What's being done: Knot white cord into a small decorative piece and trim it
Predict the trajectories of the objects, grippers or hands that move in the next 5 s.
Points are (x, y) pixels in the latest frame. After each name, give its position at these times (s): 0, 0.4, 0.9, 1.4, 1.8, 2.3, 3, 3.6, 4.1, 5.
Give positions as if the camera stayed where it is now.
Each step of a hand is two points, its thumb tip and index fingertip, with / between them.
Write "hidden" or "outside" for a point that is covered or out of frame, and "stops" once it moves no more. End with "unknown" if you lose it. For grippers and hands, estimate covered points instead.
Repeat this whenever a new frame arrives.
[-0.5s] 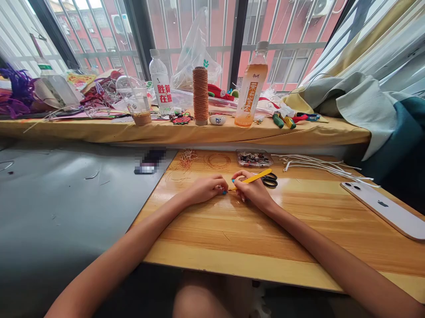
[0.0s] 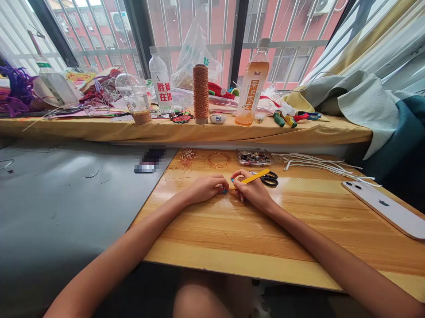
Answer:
yellow tweezers: (252, 178) (251, 178) (254, 178) (256, 179) (254, 177) (254, 179) (254, 180) (252, 187) (248, 189) (241, 199)
small decorative knot piece: (226, 189) (228, 187) (226, 189) (226, 185) (222, 175) (223, 175) (225, 177) (224, 178) (223, 179) (222, 181)
left hand: (223, 190)/(228, 191) (223, 189)/(230, 191) (223, 188)/(229, 190) (225, 186)/(226, 184) (222, 179)/(219, 179) (221, 179)/(219, 179) (223, 180)/(221, 179) (222, 181)/(226, 182) (221, 181)/(224, 184) (221, 181)/(223, 186)
right hand: (236, 182)/(233, 180) (233, 182)/(229, 180) (235, 180)/(232, 178) (236, 175)/(238, 176) (235, 176)/(235, 176) (233, 175)/(234, 177) (235, 175)/(236, 180) (233, 179)/(234, 184) (230, 183)/(232, 189) (227, 190)/(226, 193)

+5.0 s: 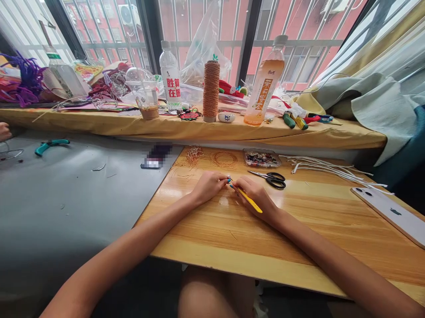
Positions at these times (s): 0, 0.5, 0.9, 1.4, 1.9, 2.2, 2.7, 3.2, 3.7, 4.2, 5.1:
yellow tweezers: (248, 200) (256, 186) (273, 179) (269, 179) (272, 175) (267, 180) (268, 181) (263, 184) (258, 187) (268, 181) (264, 184)
small decorative knot piece: (229, 181) (233, 174) (235, 182) (235, 182) (236, 184) (236, 185) (237, 185) (237, 184) (235, 184) (231, 185) (232, 188)
left hand: (228, 180)/(229, 186) (230, 178)/(232, 170) (223, 172)/(228, 170) (230, 182)/(234, 173) (232, 185)/(238, 186) (231, 186)/(236, 189) (231, 187)/(239, 188) (231, 188)/(238, 190) (230, 185)/(236, 186) stops
right hand: (235, 191)/(232, 193) (242, 177)/(236, 176) (255, 165)/(247, 168) (246, 173)/(243, 177) (246, 173)/(246, 176) (243, 178)/(246, 177) (245, 179)/(248, 179) (243, 182)/(245, 183) (241, 182)/(243, 185) (245, 177)/(250, 180) (242, 181)/(246, 185)

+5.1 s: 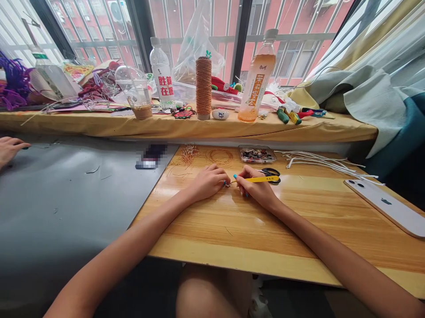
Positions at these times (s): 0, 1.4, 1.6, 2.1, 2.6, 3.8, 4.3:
yellow tweezers: (258, 179) (262, 179) (277, 150) (229, 178) (212, 175) (199, 183) (199, 183)
small decorative knot piece: (228, 185) (232, 174) (254, 152) hidden hidden hidden hidden
short white cord: hidden hidden hidden hidden hidden (234, 162) (218, 186)
left hand: (225, 182)/(230, 184) (211, 169)/(221, 166) (211, 169)/(220, 166) (234, 181)/(236, 174) (212, 166)/(200, 173) (233, 170)/(235, 177) (216, 150)/(220, 154)
right hand: (236, 178)/(240, 181) (242, 171)/(245, 176) (262, 149)/(266, 152) (234, 178)/(229, 157) (311, 161)/(311, 154) (240, 182)/(233, 185) (245, 184)/(249, 192)

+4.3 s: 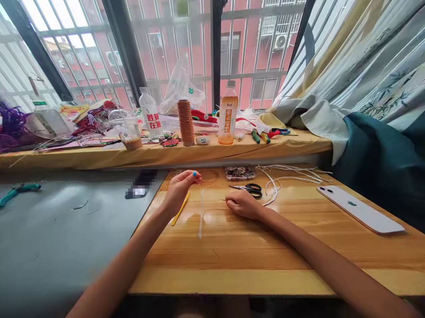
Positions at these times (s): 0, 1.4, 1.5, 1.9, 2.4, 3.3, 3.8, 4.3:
short white cord: (201, 208) (207, 176) (208, 179) (225, 189) (215, 194) (213, 194) (211, 189) (215, 199)
left hand: (197, 175)/(202, 177) (195, 177)/(198, 173) (201, 182)/(206, 177) (217, 198)/(222, 195) (211, 190)/(212, 187) (214, 193)/(212, 195) (212, 192)/(210, 192) (209, 198)/(213, 198)
right hand: (229, 201)/(234, 209) (218, 201)/(216, 200) (210, 205)/(206, 208) (220, 190)/(216, 193) (215, 197)/(211, 200) (214, 198)/(211, 202) (216, 199)/(211, 202) (214, 202)/(214, 212)

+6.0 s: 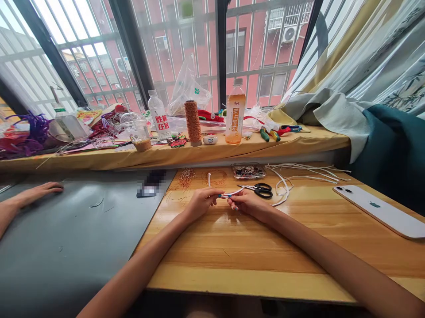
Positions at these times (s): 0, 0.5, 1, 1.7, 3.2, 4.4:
right hand: (228, 198)/(224, 199) (228, 195)/(228, 198) (230, 196)/(226, 195) (227, 195)/(226, 193) (233, 185)/(229, 191) (229, 198)/(225, 202)

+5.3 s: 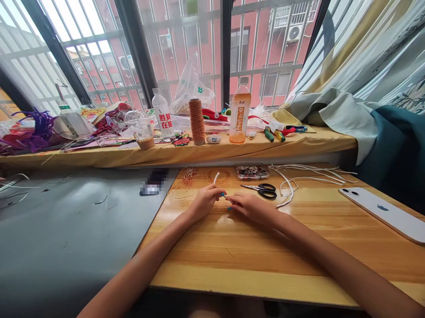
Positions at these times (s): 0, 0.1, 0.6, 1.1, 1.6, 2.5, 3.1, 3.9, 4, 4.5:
right hand: (231, 206)/(225, 205) (232, 205)/(226, 203) (234, 199)/(228, 204) (233, 199)/(226, 198) (233, 199)/(234, 208) (232, 197)/(231, 202) (236, 193)/(229, 193) (234, 194)/(235, 203) (234, 193)/(237, 204) (234, 197)/(230, 198)

